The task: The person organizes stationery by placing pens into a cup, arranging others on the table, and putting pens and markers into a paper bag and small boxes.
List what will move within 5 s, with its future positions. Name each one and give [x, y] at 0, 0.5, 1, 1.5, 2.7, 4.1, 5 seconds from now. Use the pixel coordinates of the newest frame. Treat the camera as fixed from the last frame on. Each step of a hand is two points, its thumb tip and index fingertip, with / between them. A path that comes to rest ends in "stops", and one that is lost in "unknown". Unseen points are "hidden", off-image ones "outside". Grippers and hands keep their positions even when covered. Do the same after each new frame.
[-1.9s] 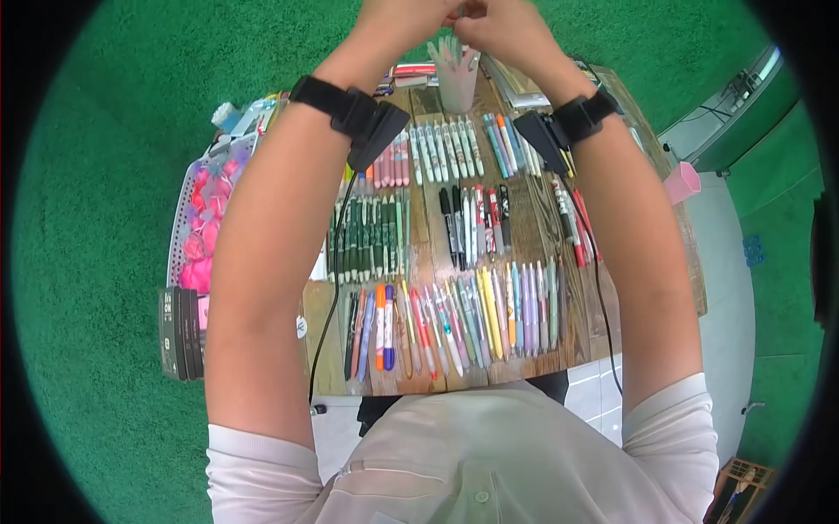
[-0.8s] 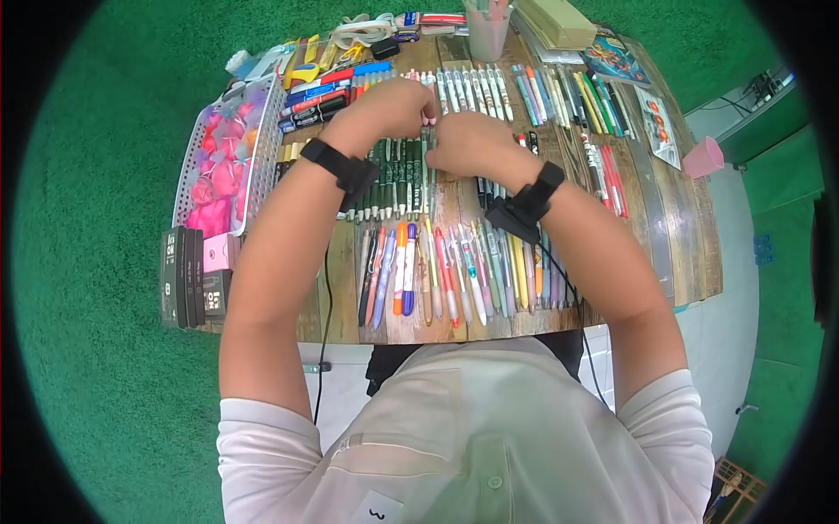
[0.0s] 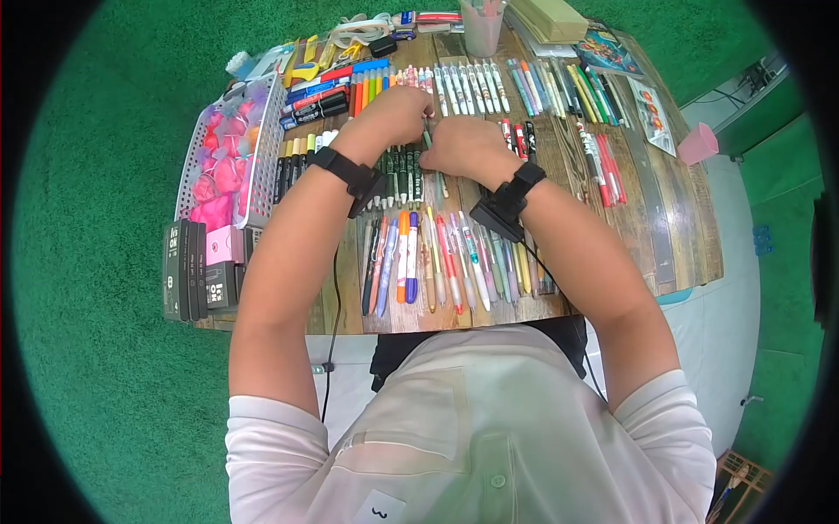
translucent gray-green pen: [429, 141] [453, 68] outside hidden hidden hidden hidden
light green pen: [437, 172] [437, 172] [437, 172] [437, 172] [458, 30] hidden hidden
left hand: [410, 129]/[427, 116] [452, 49]/[452, 39] outside outside [467, 14]/[466, 10] outside outside
right hand: [428, 163]/[448, 153] [465, 80]/[473, 85] outside outside [456, 47]/[477, 51] outside outside

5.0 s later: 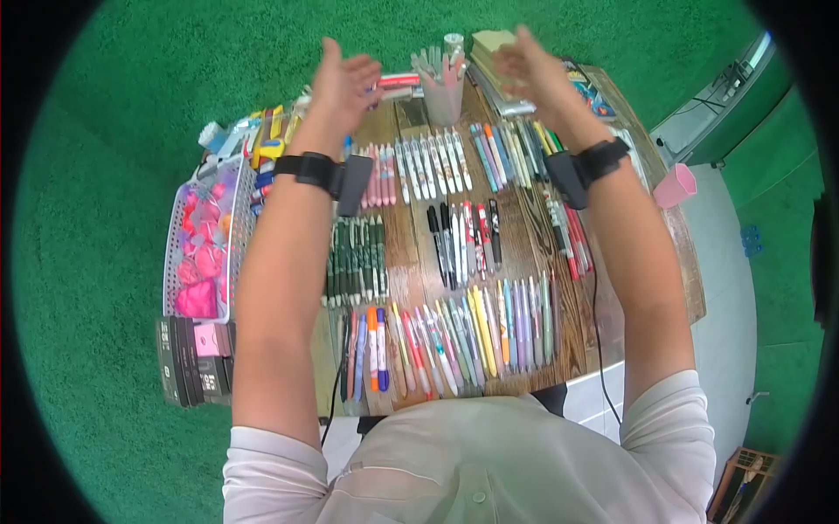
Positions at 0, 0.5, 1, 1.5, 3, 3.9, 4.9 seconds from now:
left hand: [326, 40]/[365, 58] [144, 208]/[161, 237] [119, 238]/[140, 281] [118, 249]/[137, 290] [114, 264]/[127, 292] [118, 256]/[130, 286] [121, 245]/[136, 286]
right hand: [523, 33]/[500, 54] [739, 130]/[723, 144] [747, 113]/[725, 156] [766, 131]/[746, 173] [791, 158]/[772, 190] [794, 166]/[773, 196] [796, 169]/[773, 199]

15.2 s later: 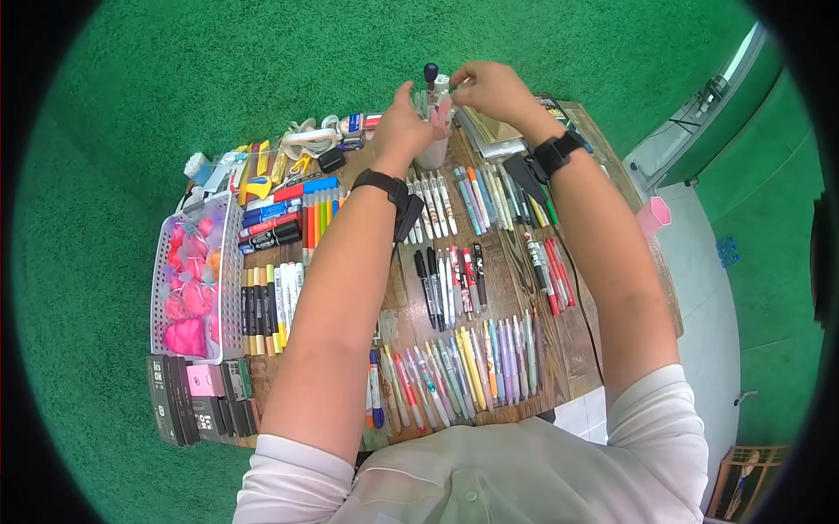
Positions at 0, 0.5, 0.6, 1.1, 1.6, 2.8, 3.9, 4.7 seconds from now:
pen with round navy top: [430, 100] [430, 100] [430, 100] [428, 98] [435, 115] stops
left hand: [447, 138]/[406, 86] [443, 132]/[406, 73] [444, 120]/[403, 67] [436, 63]/[426, 51] [437, 90]/[436, 91] [495, 204]/[516, 183] unknown
right hand: [456, 96]/[457, 83] [480, 102]/[477, 88] [489, 110]/[486, 97] [667, 153]/[657, 146] [701, 147]/[689, 150] [647, 137]/[644, 142] [655, 138]/[652, 144] [655, 137]/[651, 144]

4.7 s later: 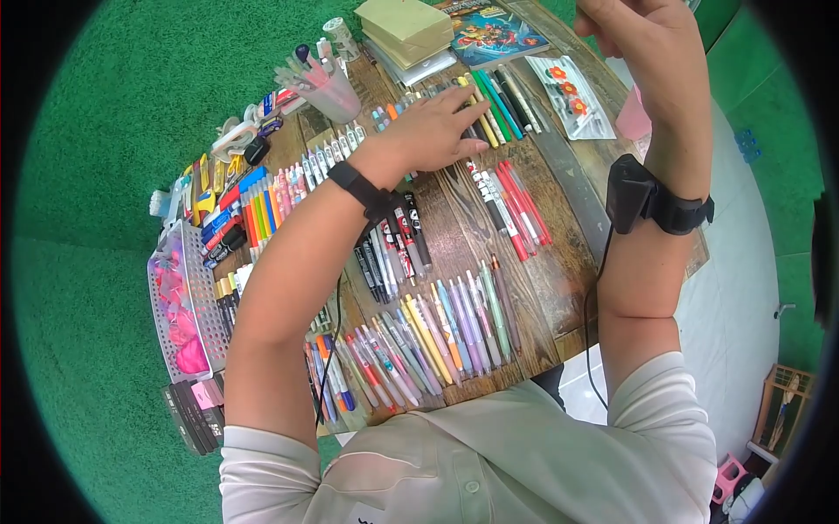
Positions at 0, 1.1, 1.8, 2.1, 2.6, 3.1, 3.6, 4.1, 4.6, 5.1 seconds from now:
slim gray pen: [536, 98] [538, 93] [476, 37] [364, 4] [299, 38] [301, 65] [300, 73] hidden hidden hidden
left hand: [481, 145]/[486, 103] [378, 152]/[392, 126] [297, 85]/[261, 45] [313, 102]/[279, 51] [322, 88]/[277, 53] [325, 89]/[281, 54] [317, 82]/[283, 53] [291, 102]/[267, 73] [386, 154]/[382, 134] [383, 125]/[371, 120]
right hand: outside [531, 89]/[537, 93] [477, 33]/[484, 41] [370, 1]/[378, 5] [305, 45]/[316, 32] [300, 51]/[305, 39] [312, 57]/[323, 48] [464, 27]/[468, 33] outside outside

